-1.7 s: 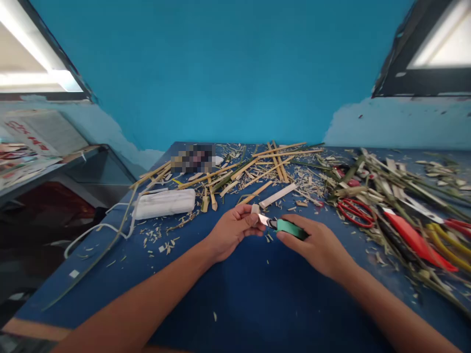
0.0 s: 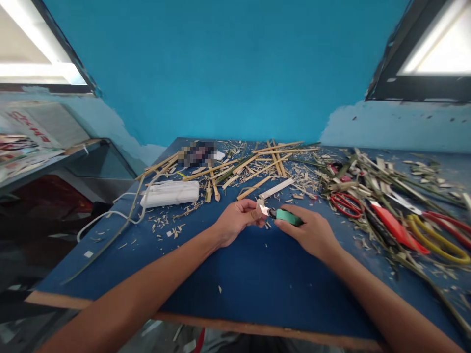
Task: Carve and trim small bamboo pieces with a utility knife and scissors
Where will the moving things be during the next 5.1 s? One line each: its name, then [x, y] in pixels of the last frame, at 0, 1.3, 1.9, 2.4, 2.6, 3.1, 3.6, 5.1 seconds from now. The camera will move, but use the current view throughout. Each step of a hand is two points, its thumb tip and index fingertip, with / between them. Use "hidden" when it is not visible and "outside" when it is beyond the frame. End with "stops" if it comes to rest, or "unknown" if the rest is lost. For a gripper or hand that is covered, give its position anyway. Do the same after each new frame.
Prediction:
small bamboo piece: [260, 204] [254, 211] [254, 208] [253, 210] [250, 205] [258, 203] [259, 204] [253, 208]
left hand: [266, 211]/[262, 213] [269, 219]/[254, 221] [268, 220]/[258, 218] [265, 214]/[253, 221] [262, 211]/[253, 215] [263, 207]/[262, 207] [262, 208]/[263, 210] [265, 213]/[257, 216]

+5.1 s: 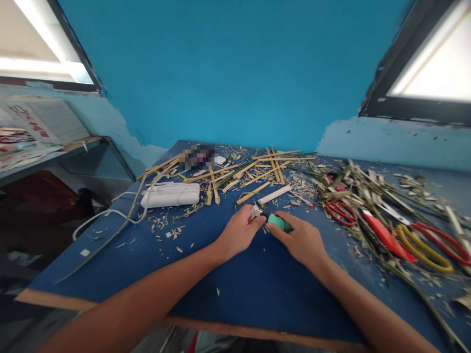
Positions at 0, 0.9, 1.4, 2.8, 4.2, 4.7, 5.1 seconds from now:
left hand: [264, 217]/[257, 220] [260, 208]/[263, 209] [262, 214]/[260, 212] [268, 222]/[260, 225] [266, 214]/[266, 224] [266, 214]/[267, 223] [266, 214]/[268, 215]
right hand: [270, 224]/[272, 216] [273, 225]/[272, 216] [275, 228]/[274, 219] [273, 228]/[273, 217] [276, 228]/[281, 222] stops

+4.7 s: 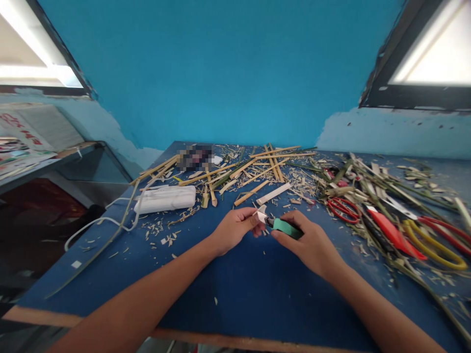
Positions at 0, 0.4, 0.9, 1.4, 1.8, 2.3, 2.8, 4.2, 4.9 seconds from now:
small bamboo piece: [260, 211] [258, 211] [259, 210] [260, 211] [261, 213] [260, 214] [258, 216] [256, 225] [255, 217]
left hand: [265, 217]/[266, 226] [265, 217]/[267, 217] [266, 218]/[268, 225] [264, 217]/[262, 230] [263, 217]/[264, 229] [261, 218]/[257, 231] [261, 221]/[256, 233] [271, 228]/[259, 239] [262, 219]/[261, 233]

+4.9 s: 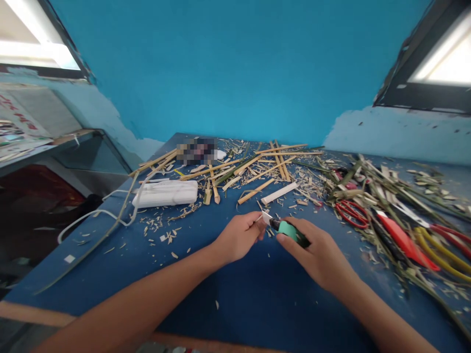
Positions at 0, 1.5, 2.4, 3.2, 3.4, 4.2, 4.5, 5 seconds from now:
green and black utility knife: [286, 228] [283, 231] [285, 231] [283, 232] [287, 212] [297, 219] [288, 235] [288, 235]
small bamboo piece: [261, 218] [261, 218] [261, 218] [262, 220] [312, 287] [264, 214] [269, 215] [270, 219]
left hand: [269, 220]/[266, 234] [263, 223]/[270, 230] [265, 219]/[265, 233] [259, 224]/[261, 235] [292, 273]/[289, 279] [269, 212]/[275, 224] [274, 217]/[273, 232] [271, 223]/[274, 233]
right hand: [282, 236]/[280, 224] [278, 238]/[279, 225] [280, 236]/[280, 226] [277, 238]/[276, 229] [285, 220]/[284, 215] [293, 227]/[289, 217] [284, 240]/[278, 233] [283, 241]/[278, 234]

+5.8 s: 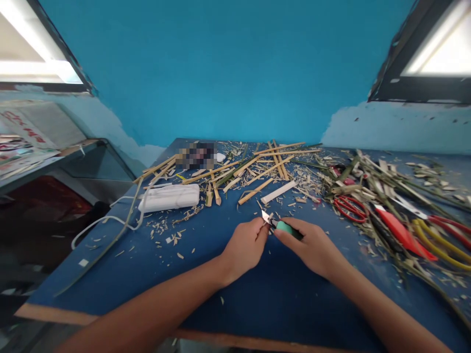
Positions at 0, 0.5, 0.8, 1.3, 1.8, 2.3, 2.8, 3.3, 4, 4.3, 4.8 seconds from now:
left hand: [268, 226]/[267, 239] [264, 236]/[266, 240] [271, 229]/[270, 236] [272, 223]/[266, 236] [268, 218]/[268, 233] [264, 218]/[271, 225] [263, 223]/[260, 233] [261, 223]/[263, 230] [267, 233]/[264, 235] [265, 224]/[260, 235] [260, 227]/[258, 232]

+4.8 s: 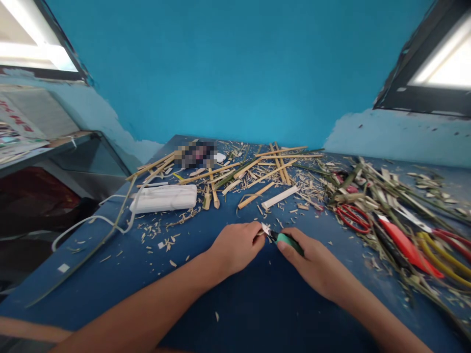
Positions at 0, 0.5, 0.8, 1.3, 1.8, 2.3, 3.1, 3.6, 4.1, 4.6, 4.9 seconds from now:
green and black utility knife: [283, 239] [285, 247] [290, 254] [291, 250] [291, 246] [290, 245] [288, 247] [289, 242] [289, 240] [286, 240] [285, 238]
small bamboo piece: [263, 229] [264, 233] [267, 241] [269, 237] [270, 233] [265, 236] [265, 236] [264, 236] [269, 225] stops
left hand: [261, 234]/[258, 240] [263, 243]/[267, 238] [271, 257]/[275, 254] [266, 246]/[277, 247] [269, 246]/[275, 237] [275, 244]/[273, 235] [276, 248]/[276, 238] [277, 239]/[267, 245] [270, 227]/[268, 244] [268, 230]/[261, 248] [267, 227]/[262, 248]
right hand: [281, 243]/[280, 239] [283, 255]/[277, 241] [289, 265]/[282, 251] [291, 261]/[285, 249] [288, 256]/[284, 244] [284, 253]/[278, 241] [283, 254]/[278, 252] [283, 249]/[278, 239] [283, 246]/[278, 239] [283, 244]/[278, 241] [282, 242]/[277, 239]

